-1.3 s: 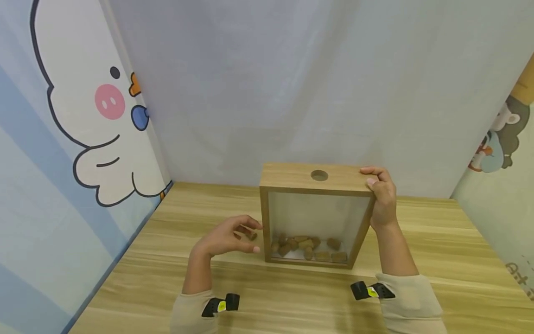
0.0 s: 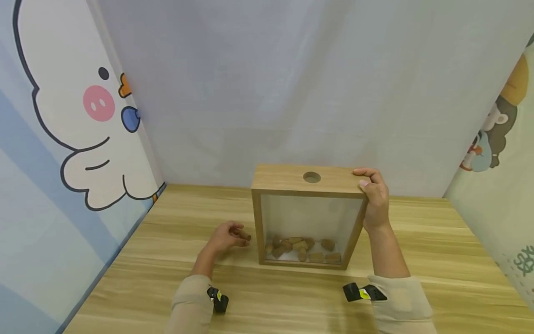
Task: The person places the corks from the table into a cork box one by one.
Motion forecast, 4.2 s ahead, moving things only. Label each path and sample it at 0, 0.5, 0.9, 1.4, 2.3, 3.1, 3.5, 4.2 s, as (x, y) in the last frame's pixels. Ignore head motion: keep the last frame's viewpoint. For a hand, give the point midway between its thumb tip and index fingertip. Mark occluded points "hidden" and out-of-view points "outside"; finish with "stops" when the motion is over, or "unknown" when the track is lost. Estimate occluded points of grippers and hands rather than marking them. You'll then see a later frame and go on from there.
small brown cork: (244, 236) (242, 231) (240, 230) (237, 225) (235, 198) (253, 181) (277, 172) (311, 171)
left hand: (245, 231) (240, 226) (239, 227) (237, 222) (238, 197) (256, 179) (280, 170) (311, 170)

